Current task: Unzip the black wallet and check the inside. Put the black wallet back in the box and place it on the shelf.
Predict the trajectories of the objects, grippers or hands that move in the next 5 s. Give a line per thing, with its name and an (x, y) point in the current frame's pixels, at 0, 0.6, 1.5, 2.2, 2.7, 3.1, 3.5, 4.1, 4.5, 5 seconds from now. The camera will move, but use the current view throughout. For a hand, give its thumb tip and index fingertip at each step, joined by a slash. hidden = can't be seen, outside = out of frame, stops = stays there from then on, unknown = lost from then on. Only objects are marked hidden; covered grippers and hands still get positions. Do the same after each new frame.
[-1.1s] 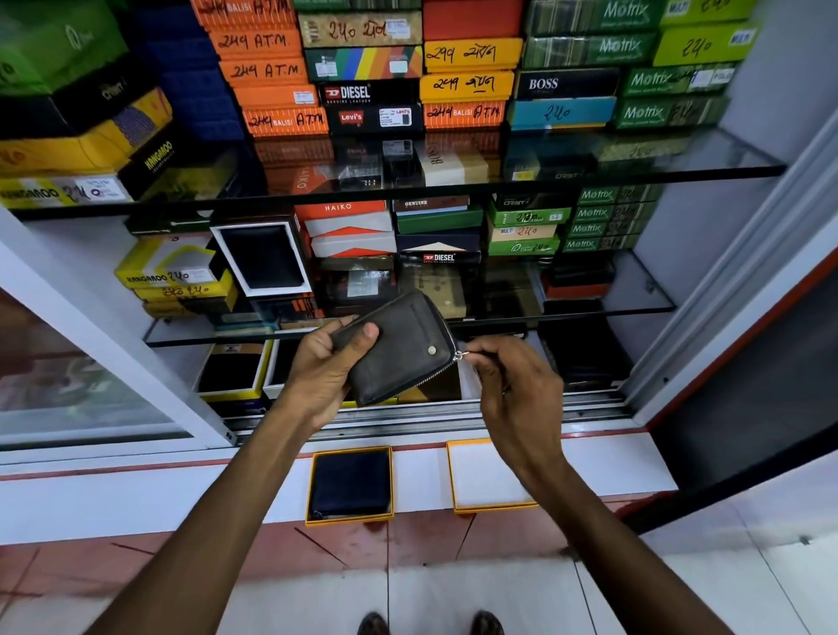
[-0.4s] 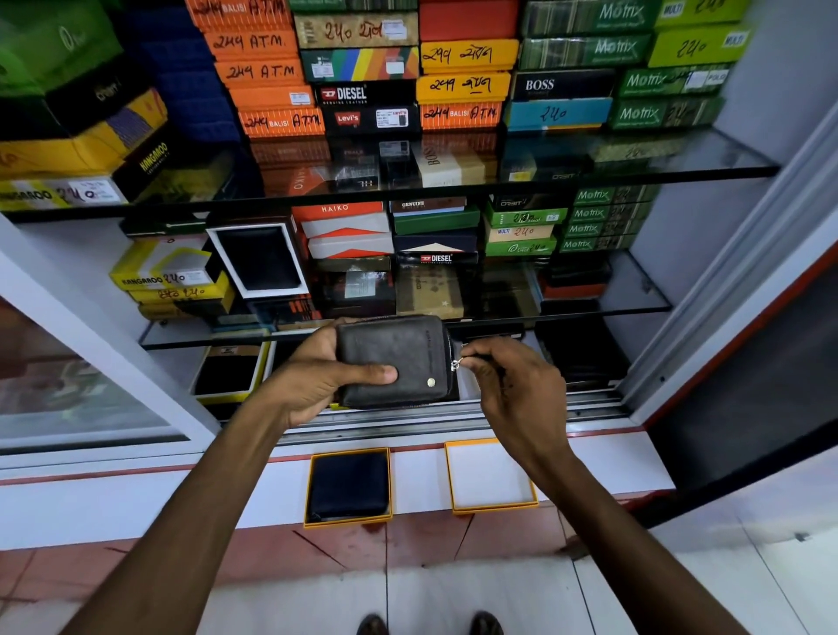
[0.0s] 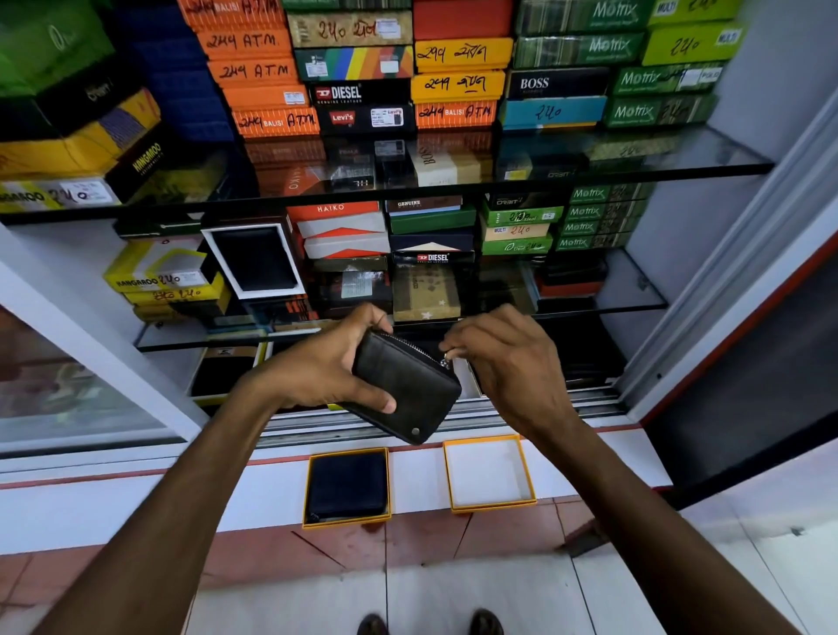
black zip wallet: (403, 386) (424, 386) (411, 349) (429, 355) (477, 446) (489, 468) (488, 472) (488, 451) (480, 367) (450, 273)
orange box with white lining: (487, 473) (487, 473) (487, 473) (487, 473) (487, 473) (487, 473) (497, 464) (498, 447) (492, 370) (454, 271)
left hand: (392, 408)/(394, 334) (423, 407)/(412, 347) (379, 303)/(391, 325) (395, 352)/(398, 349) (451, 450)/(446, 452) (469, 472)/(459, 474) (471, 471)/(454, 461) (469, 460)/(449, 449) (445, 373)/(425, 352) (420, 279)/(403, 263)
right hand: (458, 346)/(444, 342) (456, 328)/(465, 304) (456, 378)/(451, 362) (493, 361)/(483, 349) (513, 447)/(513, 443) (522, 455)/(522, 464) (518, 459)/(521, 453) (522, 446)/(521, 441) (525, 364)/(531, 355) (486, 270)/(498, 264)

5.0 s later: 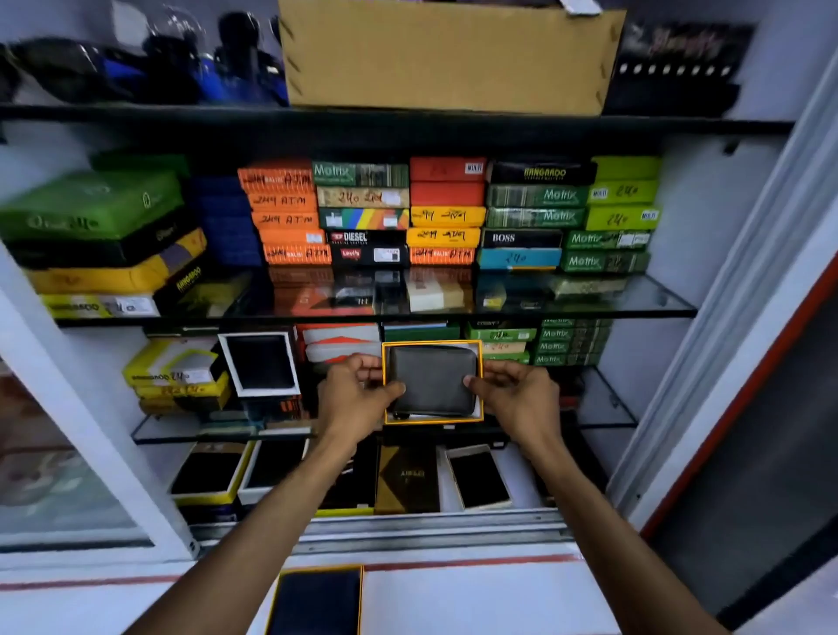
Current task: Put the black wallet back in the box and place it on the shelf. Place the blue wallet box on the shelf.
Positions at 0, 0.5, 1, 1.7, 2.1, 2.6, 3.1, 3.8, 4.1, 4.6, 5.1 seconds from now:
black zip wallet: (432, 381) (433, 355) (434, 353) (435, 350) (425, 348) stops
orange box with white lining: (432, 382) (433, 353) (434, 352) (435, 349) (426, 347) stops
blue wallet in orange box: (316, 604) (316, 604) (316, 604) (316, 604) (316, 604) (312, 599) (318, 585) (433, 391) (506, 358) (529, 355) (530, 353)
left hand: (405, 386)/(391, 371) (408, 362)/(395, 343) (411, 360)/(393, 338) (414, 364)/(390, 341) (327, 460)/(322, 452) (283, 597)/(268, 604) (293, 578)/(283, 577) (406, 384)/(386, 374) (478, 353)/(459, 340) (499, 357)/(488, 339) (498, 349)/(492, 335)
right hand: (463, 380)/(475, 375) (463, 357)/(473, 347) (463, 359)/(474, 345) (468, 355)/(483, 339) (409, 448)/(412, 432) (350, 583)/(362, 600) (352, 578)/(362, 569) (465, 388)/(479, 374) (536, 362)/(548, 345) (556, 362)/(567, 339) (551, 354)/(563, 335)

